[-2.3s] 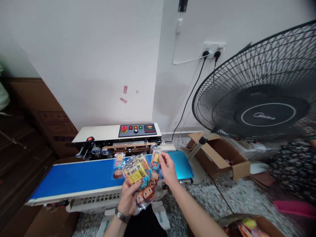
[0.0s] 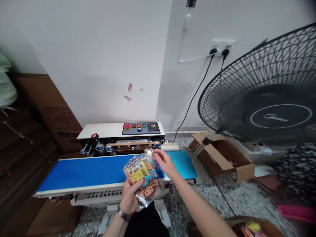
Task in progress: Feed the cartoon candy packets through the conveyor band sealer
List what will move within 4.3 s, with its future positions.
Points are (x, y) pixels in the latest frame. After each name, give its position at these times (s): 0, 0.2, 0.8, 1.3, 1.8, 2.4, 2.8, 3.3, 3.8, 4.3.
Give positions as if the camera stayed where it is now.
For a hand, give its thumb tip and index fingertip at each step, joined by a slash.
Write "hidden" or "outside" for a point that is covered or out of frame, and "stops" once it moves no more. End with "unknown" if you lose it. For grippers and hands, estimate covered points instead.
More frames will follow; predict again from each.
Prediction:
bunch of yellow cartoon candy packets: (142, 180) (142, 181) (140, 183) (139, 182) (139, 183) (139, 181) stops
yellow cartoon candy packet: (150, 158) (136, 156) (136, 156) (136, 156) hidden hidden hidden hidden hidden hidden
yellow cartoon candy packet: hidden hidden hidden (153, 171) (163, 156) (124, 162) (124, 162) (124, 162) hidden hidden
yellow cartoon candy packet: hidden hidden hidden hidden hidden hidden (145, 175) (167, 160) (141, 157) (141, 157)
left hand: (143, 179)/(141, 171) (145, 182)/(142, 171) (142, 186)/(141, 174) (142, 183)/(141, 173) (141, 184)/(140, 176) (143, 179)/(139, 170) (140, 175)/(138, 166) (136, 175)/(134, 168) (143, 175)/(140, 167) (140, 178)/(137, 170)
right hand: (155, 154)/(153, 149) (149, 166)/(146, 156) (151, 169)/(147, 159) (154, 167)/(152, 165) (162, 151)/(164, 147) (149, 170)/(148, 163) (146, 175)/(147, 164) (169, 155)/(171, 155) (148, 169)/(147, 170) (173, 152)/(172, 153)

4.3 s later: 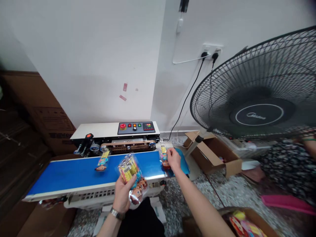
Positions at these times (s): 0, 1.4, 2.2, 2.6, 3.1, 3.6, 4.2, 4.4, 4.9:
yellow cartoon candy packet: (164, 158) (73, 167) hidden hidden hidden hidden hidden hidden hidden
yellow cartoon candy packet: hidden (145, 165) (155, 156) (131, 156) (131, 156) (131, 156) hidden hidden hidden
yellow cartoon candy packet: hidden hidden hidden hidden (145, 171) (164, 157) (129, 157) stops
right hand: (168, 150)/(166, 151) (150, 160)/(149, 159) (157, 153)/(157, 150) (145, 165)/(142, 166) (147, 163)/(148, 164) (165, 150)/(165, 151) (144, 166)/(143, 167) (145, 165)/(146, 166) (158, 155)/(158, 153)

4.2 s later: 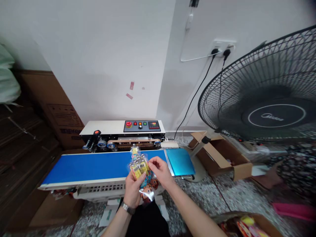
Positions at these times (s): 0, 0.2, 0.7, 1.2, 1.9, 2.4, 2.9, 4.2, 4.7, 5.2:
yellow cartoon candy packet: hidden hidden (161, 158) (154, 156) (108, 157) (108, 157) hidden hidden hidden hidden
yellow cartoon candy packet: hidden hidden hidden hidden hidden hidden (147, 170) (167, 154) (140, 152) (140, 152)
yellow cartoon candy packet: hidden hidden hidden hidden hidden hidden hidden hidden (144, 167) (150, 171)
left hand: (146, 172)/(143, 165) (146, 172)/(142, 165) (143, 172)/(140, 165) (144, 173)/(142, 167) (146, 177)/(144, 169) (145, 176)/(144, 169) (146, 173)/(144, 166) (141, 175)/(139, 171) (145, 171)/(143, 165) (146, 174)/(146, 169)
right hand: (150, 163)/(149, 165) (151, 162)/(151, 164) (164, 154)/(163, 152) (156, 151)/(156, 144) (147, 165)/(142, 159) (147, 164)/(144, 163) (152, 162)/(149, 161) (169, 147)/(168, 146) (148, 165)/(147, 163) (148, 162)/(145, 157)

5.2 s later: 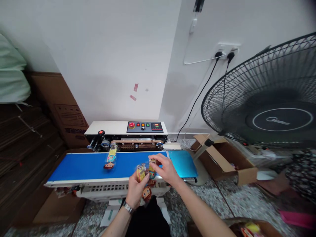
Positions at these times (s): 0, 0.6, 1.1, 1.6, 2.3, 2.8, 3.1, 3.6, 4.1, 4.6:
yellow cartoon candy packet: (153, 171) (157, 165) (161, 155) (128, 159) (128, 159) hidden hidden hidden hidden hidden
yellow cartoon candy packet: hidden hidden hidden hidden hidden hidden (148, 181) (148, 184) (147, 182) (169, 161)
left hand: (149, 175)/(148, 169) (146, 173)/(145, 169) (141, 171)/(142, 171) (147, 172)/(144, 165) (147, 176)/(144, 169) (147, 176)/(143, 169) (147, 174)/(143, 167) (148, 176)/(144, 170) (147, 175)/(143, 169) (139, 173)/(141, 171)
right hand: (151, 163)/(148, 158) (158, 160)/(159, 158) (162, 152)/(163, 146) (150, 171)/(149, 163) (148, 173)/(143, 165) (151, 172)/(147, 170) (149, 173)/(148, 170) (150, 172)/(145, 168) (151, 173)/(150, 163) (170, 152)/(172, 150)

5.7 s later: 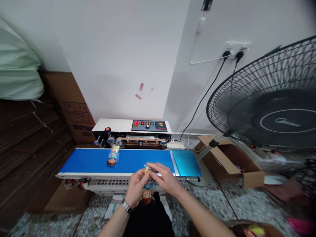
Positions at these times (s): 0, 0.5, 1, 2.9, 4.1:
yellow cartoon candy packet: (148, 183) (153, 174) (170, 156) hidden hidden
left hand: (150, 173)/(153, 171) (151, 165)/(153, 161) (144, 174)/(145, 170) (158, 210)/(154, 196) (157, 210)/(154, 198)
right hand: (152, 172)/(147, 162) (154, 172)/(153, 168) (171, 152)/(172, 152) outside unknown

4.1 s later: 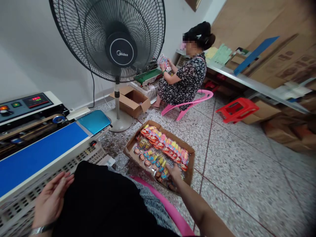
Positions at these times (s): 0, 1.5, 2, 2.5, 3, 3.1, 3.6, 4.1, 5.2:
bunch of yellow and pink candy packets: hidden (66, 173) (33, 166) (29, 168) (32, 166) (32, 166) (30, 167) (30, 169) (30, 171)
yellow cartoon candy packet: hidden hidden hidden (30, 125) outside outside outside outside hidden
pink cartoon candy packet: hidden hidden hidden hidden hidden hidden (49, 146) (78, 125) outside
left hand: (68, 177)/(66, 173) (66, 172)/(63, 162) (31, 162)/(26, 158) (25, 166)/(22, 163) (30, 164)/(25, 161) (31, 163)/(25, 160) (31, 161)/(25, 159) (28, 167)/(24, 165) (29, 168)/(25, 166)

